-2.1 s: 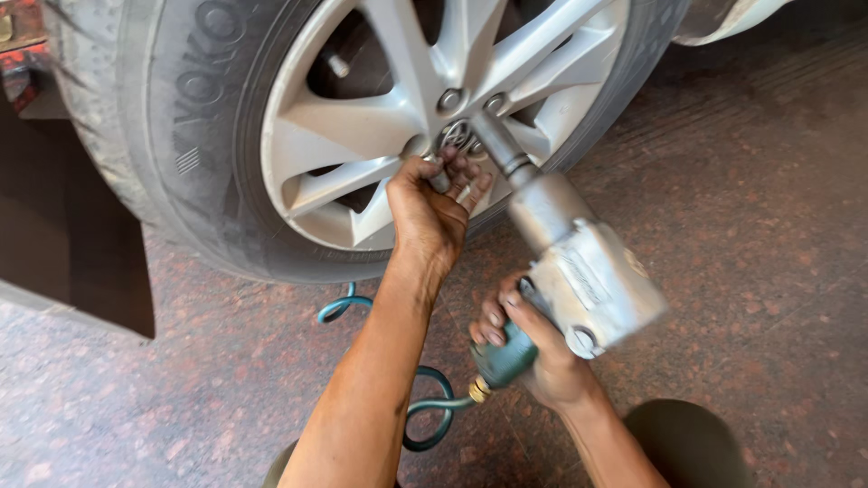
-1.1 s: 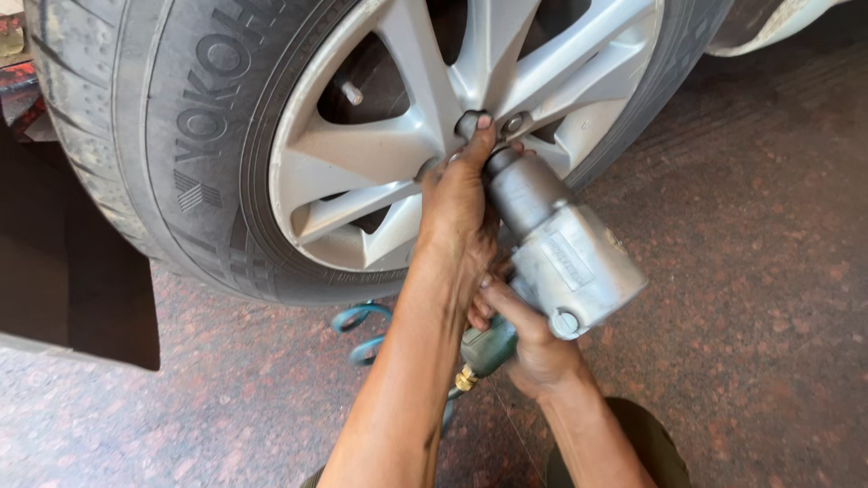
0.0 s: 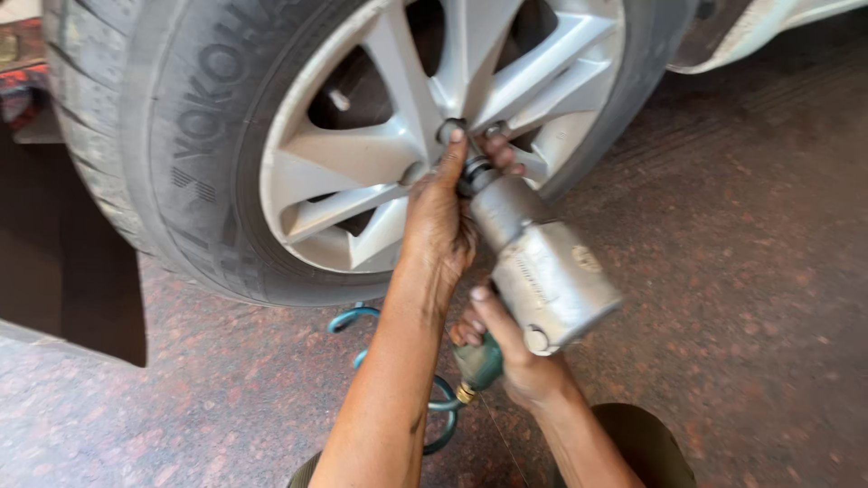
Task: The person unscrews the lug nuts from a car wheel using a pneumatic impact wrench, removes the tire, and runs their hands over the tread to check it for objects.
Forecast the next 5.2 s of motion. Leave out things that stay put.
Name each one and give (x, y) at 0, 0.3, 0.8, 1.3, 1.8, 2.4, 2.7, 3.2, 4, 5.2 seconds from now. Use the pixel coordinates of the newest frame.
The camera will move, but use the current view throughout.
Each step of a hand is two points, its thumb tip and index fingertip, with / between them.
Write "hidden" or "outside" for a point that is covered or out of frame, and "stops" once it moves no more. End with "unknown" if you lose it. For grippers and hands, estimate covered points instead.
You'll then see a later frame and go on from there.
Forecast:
silver pneumatic impact wrench: (540, 268) (535, 259) (533, 261) (559, 276) (621, 279) (561, 240) (569, 241) (568, 255) (653, 330) (544, 274)
handful of chrome lug nuts: hidden hidden hidden (450, 179) (496, 195) hidden hidden hidden (495, 198) hidden
left hand: (462, 136)/(491, 141) (464, 136)/(489, 142) (458, 137)/(483, 146) (432, 131)/(464, 132) (475, 161)/(496, 172) (503, 134)/(514, 150) (502, 145)/(517, 156) (513, 150)/(529, 164) (488, 169)/(498, 170) (501, 174)/(507, 185)
right hand: (483, 297)/(485, 292) (476, 281)/(478, 283) (473, 285)/(478, 287) (497, 307)/(489, 300) (553, 308)/(547, 299) (503, 261)/(508, 264) (500, 261)/(508, 264) (511, 275)/(516, 273) (582, 353)/(565, 340) (487, 285)/(489, 290)

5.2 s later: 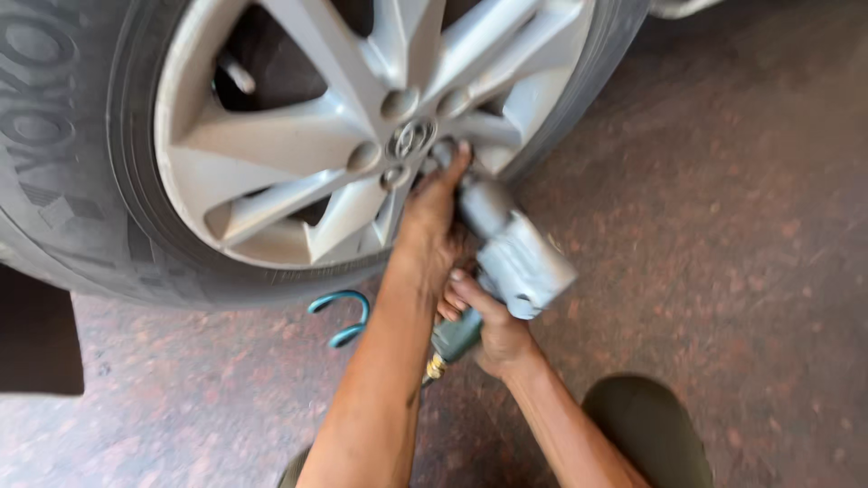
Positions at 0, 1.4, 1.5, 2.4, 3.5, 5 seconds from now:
silver pneumatic impact wrench: (513, 258) (570, 374) (587, 394) (569, 450) (429, 362) outside
handful of chrome lug nuts: hidden hidden hidden (425, 239) hidden (194, 424)
left hand: (463, 146)/(472, 156) (474, 152)/(476, 164) (479, 150)/(483, 164) (407, 191)/(424, 195) (385, 178)/(410, 179) (140, 422)/(196, 396)
right hand: (452, 273)/(455, 277) (472, 297)/(471, 300) (477, 306)/(475, 307) (460, 333)/(462, 325) (403, 323)/(420, 318) (416, 452)/(393, 382)

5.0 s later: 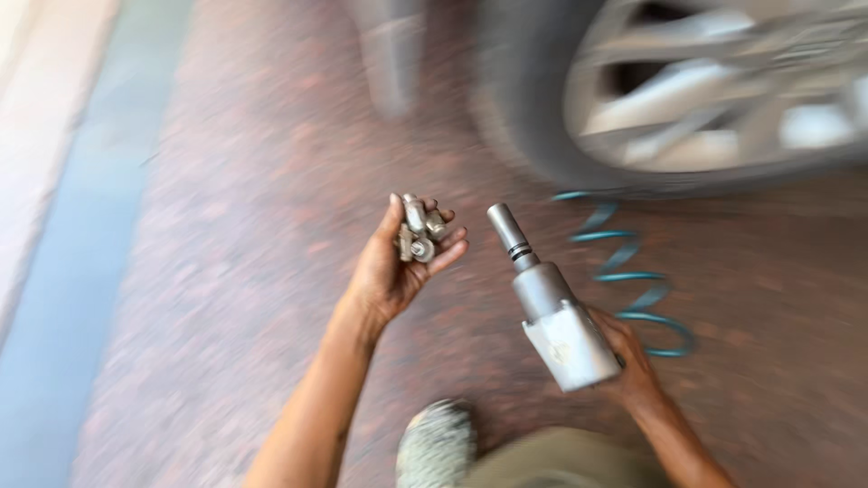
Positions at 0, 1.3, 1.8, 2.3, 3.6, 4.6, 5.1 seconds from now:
silver pneumatic impact wrench: (559, 328) (418, 324) stops
car wheel with black tire and silver rim: (712, 61) (712, 61) outside outside outside outside outside
handful of chrome lug nuts: (420, 230) hidden hidden hidden (296, 352) stops
left hand: (390, 202)/(432, 209) (491, 221)/(470, 193) outside/(637, 12) outside outside unknown
right hand: (560, 374)/(567, 304) (548, 238)/(538, 227) outside outside unknown

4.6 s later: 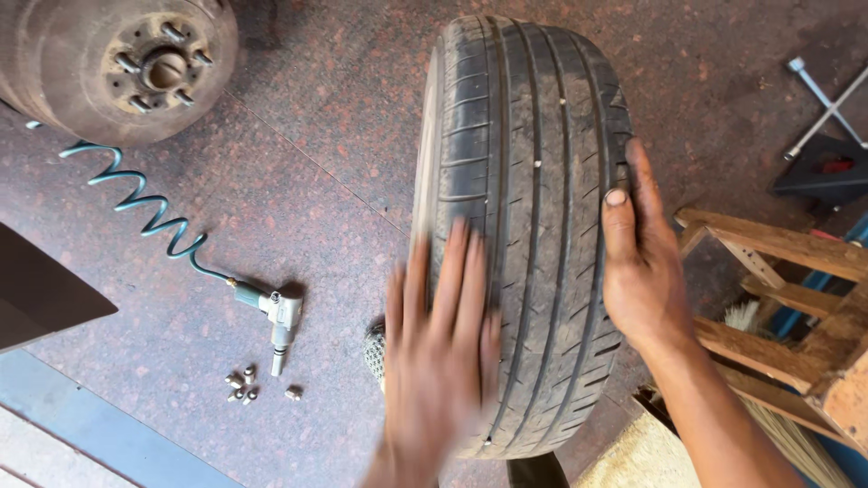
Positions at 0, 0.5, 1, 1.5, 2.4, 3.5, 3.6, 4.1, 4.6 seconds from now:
car wheel with black tire and silver rim: (522, 237) (523, 231) (471, 235) (512, 221) (530, 227) (522, 225) (530, 221) (535, 223) (534, 245)
left hand: (487, 325)/(465, 254) (480, 350)/(460, 289) (535, 288)/(426, 238) (530, 272)/(473, 210) (532, 374)/(457, 316) (469, 265)/(425, 210) (473, 251)/(430, 195) (484, 237)/(447, 182) (484, 296)/(455, 236)
right hand: (617, 194)/(636, 144) (671, 179)/(686, 121) (620, 322)/(650, 242) (578, 334)/(623, 245) (585, 290)/(646, 202) (635, 190)/(615, 133) (616, 259)/(617, 187) (588, 287)/(636, 207) (582, 205)/(630, 137)

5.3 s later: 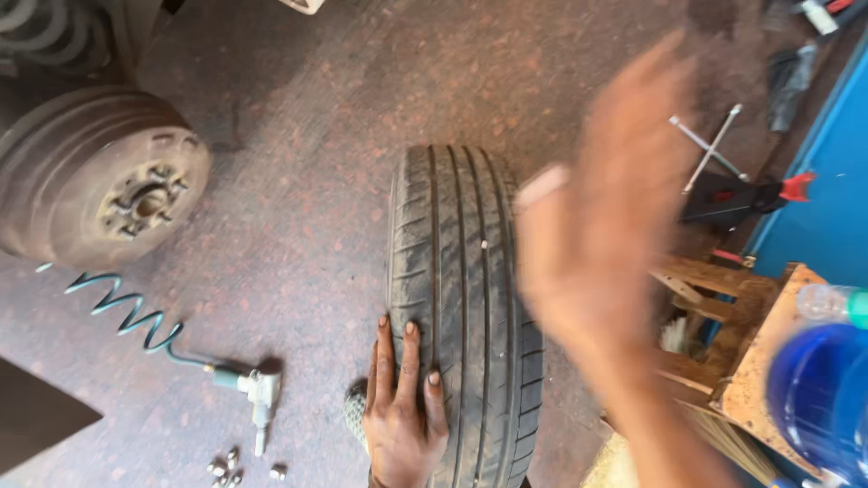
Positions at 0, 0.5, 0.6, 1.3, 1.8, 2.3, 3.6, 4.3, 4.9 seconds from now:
car wheel with black tire and silver rim: (464, 319) (468, 307) (473, 302) (474, 279) (529, 223) (569, 115) (579, 69) (608, 29) (607, 28)
left hand: (428, 371)/(407, 325) (420, 361)/(412, 313) (422, 349)/(416, 301) (443, 269)/(410, 228) (472, 311)/(431, 258) (523, 154)/(477, 148) (547, 95)/(487, 108) (569, 77)/(499, 84) (581, 72)/(512, 79)
right hand: (520, 192)/(584, 105) (488, 333)/(527, 290) (497, 372)/(539, 339) (503, 350)/(545, 321) (626, 139)/(641, 132) (592, 193)/(632, 177) (671, 13)/outside (682, 15)/(673, 2) (675, 25)/(677, 11)

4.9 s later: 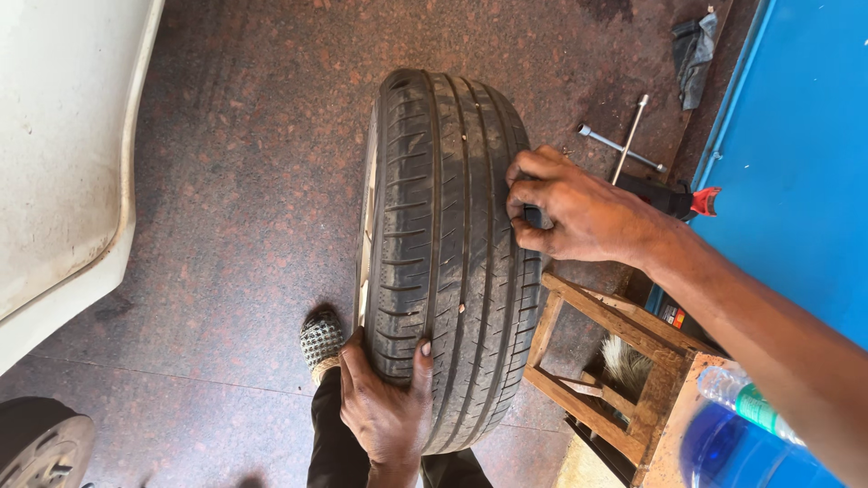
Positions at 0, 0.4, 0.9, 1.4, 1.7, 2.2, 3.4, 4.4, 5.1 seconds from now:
car wheel with black tire and silver rim: (448, 260) (449, 260) (452, 259) (449, 260) (449, 261) (449, 264) (461, 240) (457, 147) (476, 71)
left hand: (427, 337)/(363, 334) (432, 334)/(367, 330) (428, 339)/(362, 333) (432, 341)/(364, 334) (432, 338)/(364, 333) (438, 341)/(371, 332) (427, 284)/(375, 287) (420, 104)/(370, 144) outside
right hand: (517, 245)/(517, 223) (517, 239)/(526, 205) (528, 232)/(521, 215) (526, 233)/(521, 218) (522, 234)/(527, 218) (524, 243)/(543, 214) (682, 230)/(690, 204) (500, 264)/(526, 220) (541, 70)/(573, 51)

